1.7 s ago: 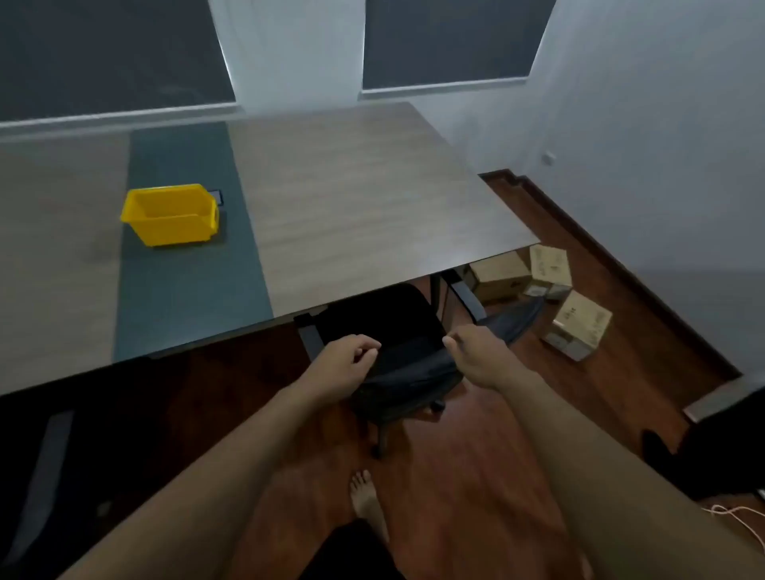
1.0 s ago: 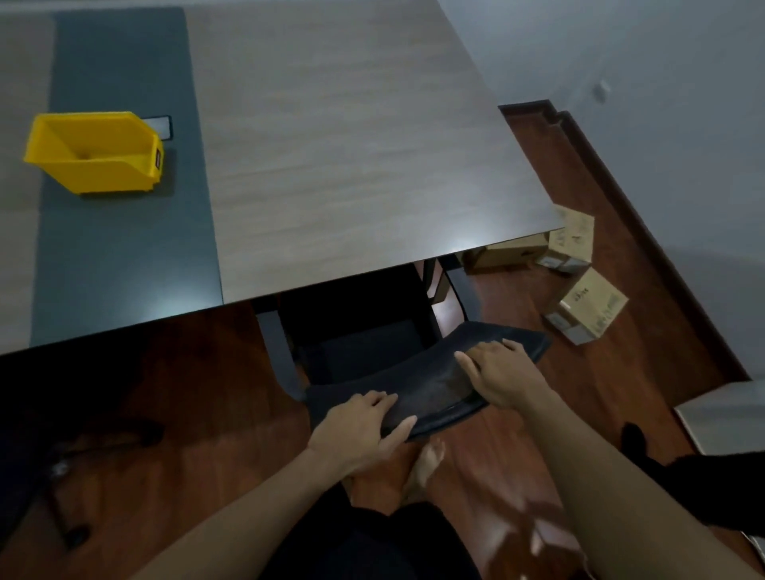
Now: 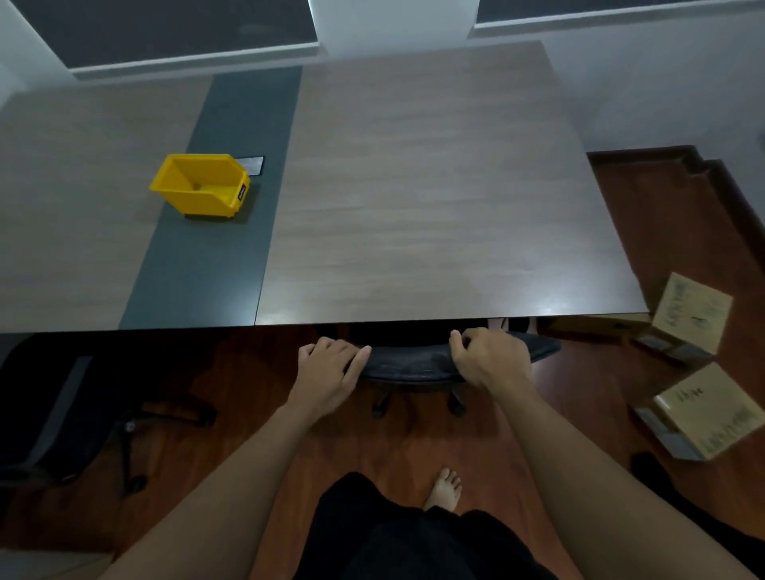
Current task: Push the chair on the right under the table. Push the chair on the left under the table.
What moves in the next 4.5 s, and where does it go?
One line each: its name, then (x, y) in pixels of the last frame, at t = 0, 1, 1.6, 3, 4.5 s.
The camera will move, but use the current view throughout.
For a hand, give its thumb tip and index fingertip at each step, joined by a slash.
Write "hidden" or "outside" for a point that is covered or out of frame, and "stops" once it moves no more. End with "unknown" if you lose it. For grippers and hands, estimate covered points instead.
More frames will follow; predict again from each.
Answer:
black mesh office chair: (418, 361) (442, 345) stops
black mesh office chair: (60, 413) (60, 413) (60, 413) (60, 413) outside
left hand: (361, 349)/(361, 360) (240, 385)/(231, 369) (1, 512)/(17, 490) outside outside
right hand: (455, 330)/(467, 351) (348, 331)/(365, 333) (116, 414)/(151, 382) outside outside

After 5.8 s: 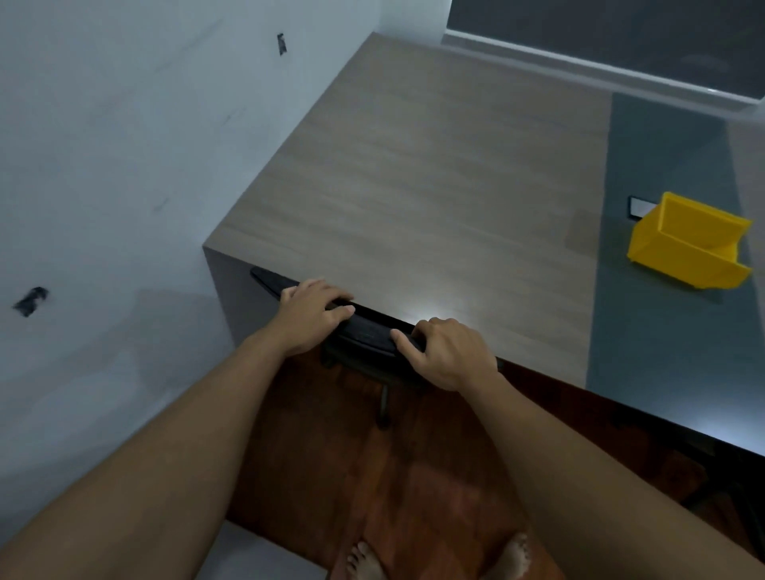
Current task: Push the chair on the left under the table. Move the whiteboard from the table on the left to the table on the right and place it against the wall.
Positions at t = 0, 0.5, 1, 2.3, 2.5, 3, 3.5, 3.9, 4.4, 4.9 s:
black mesh office chair: (371, 341) (398, 354) stops
large wooden table with grey stripe: (675, 239) (675, 239) (675, 239) (704, 246) (691, 257) (675, 259) (669, 248) (662, 244) (652, 246) (646, 251)
left hand: (351, 305)/(352, 299) (439, 382)/(436, 350) (695, 495)/(677, 452) (695, 384)/(681, 349) (681, 389)/(674, 353) (669, 390)/(669, 352) (668, 381)/(670, 343) (670, 378)/(668, 340) (671, 384)/(670, 345) (676, 379)/(672, 340)
right hand: (394, 330)/(422, 344) (564, 383)/(570, 368) outside (721, 379)/(739, 356) (720, 381)/(741, 357) (716, 379)/(740, 354) (715, 369)/(739, 345) (713, 365)/(737, 341) stops

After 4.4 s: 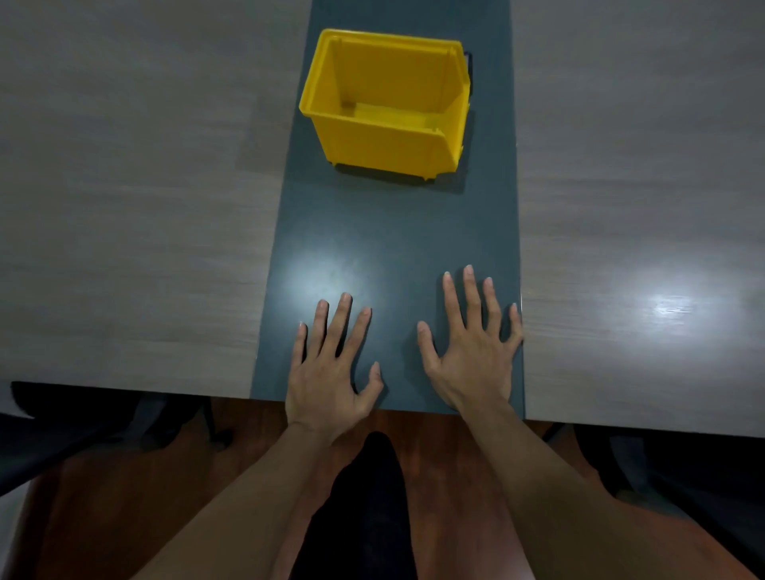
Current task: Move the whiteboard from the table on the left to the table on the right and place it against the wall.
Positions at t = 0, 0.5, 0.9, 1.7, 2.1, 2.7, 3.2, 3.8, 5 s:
large wooden table with grey stripe: (400, 132) (400, 135) (80, 90) stops
left hand: (374, 365)/(361, 309) (374, 359)/(359, 301) (333, 327)/(324, 295) outside outside unknown
right hand: (428, 326)/(458, 277) (426, 320)/(456, 271) (423, 302)/(461, 263) (509, 412)/(530, 331) (444, 504)/(462, 379) outside unknown

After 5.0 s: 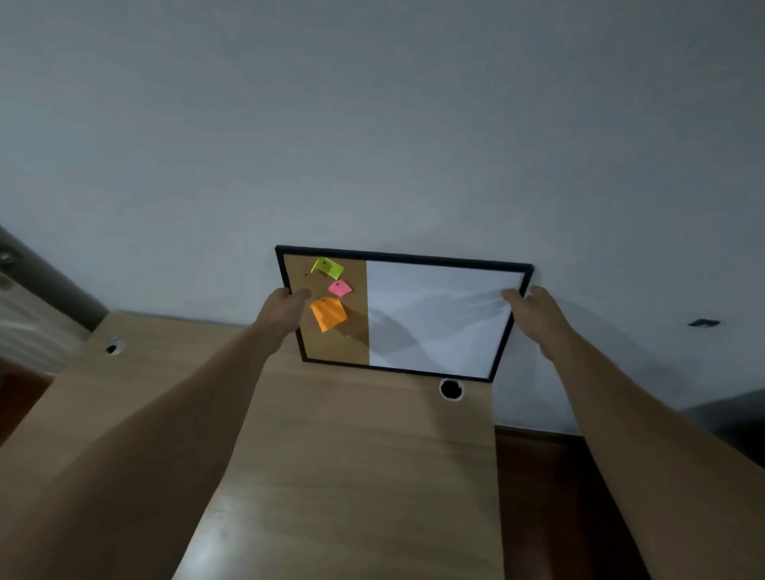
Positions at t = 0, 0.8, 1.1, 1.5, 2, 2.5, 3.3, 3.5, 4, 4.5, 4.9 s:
black-framed whiteboard with cork panel: (400, 315) (400, 322) (425, 323) (500, 359) (654, 404) (763, 397) outside outside outside outside outside
left hand: (309, 292)/(304, 300) (296, 292)/(295, 281) (310, 305)/(308, 274) (379, 330)/(381, 297) (553, 399)/(556, 354) (680, 377)/(664, 330) (751, 318)/outside (755, 314)/(755, 309) outside outside outside
right hand: (504, 286)/(525, 289) (501, 304)/(513, 296) (547, 311)/(561, 300) (683, 379)/(702, 365) outside outside outside outside outside outside outside

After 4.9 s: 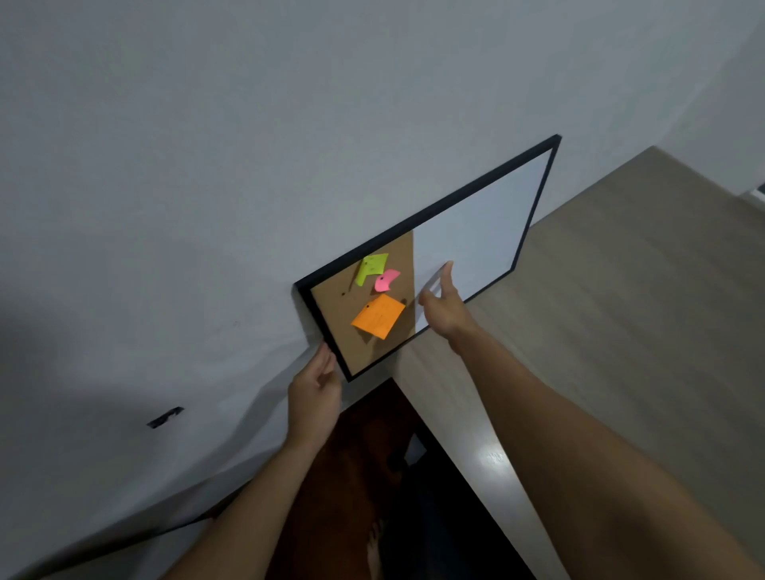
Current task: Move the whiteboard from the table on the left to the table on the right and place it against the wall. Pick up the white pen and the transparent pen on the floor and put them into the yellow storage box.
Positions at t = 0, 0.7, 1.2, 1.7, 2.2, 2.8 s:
black-framed whiteboard with cork panel: (436, 257) (471, 241) (453, 245) (453, 245) (453, 245) hidden
left hand: (330, 378)/(326, 346) (373, 360)/(357, 330) (445, 409)/(454, 396) outside outside unknown
right hand: (423, 288)/(452, 261) (450, 293)/(473, 273) (535, 397)/(549, 379) outside outside unknown

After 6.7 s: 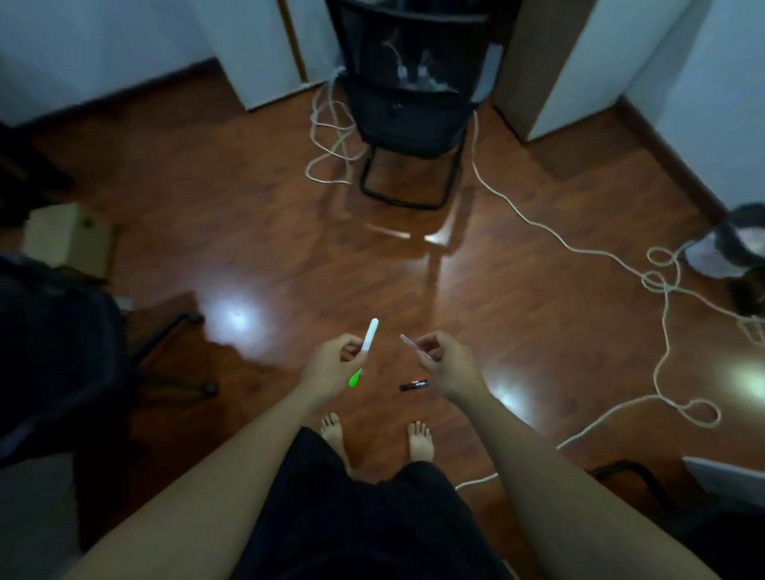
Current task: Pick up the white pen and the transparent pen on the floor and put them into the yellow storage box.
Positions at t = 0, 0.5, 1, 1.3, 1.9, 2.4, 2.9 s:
transparent pen: (414, 346) (278, 402) outside outside outside outside outside
right hand: (417, 354)/(419, 349) (291, 407)/(287, 401) (59, 576)/outside outside outside outside outside

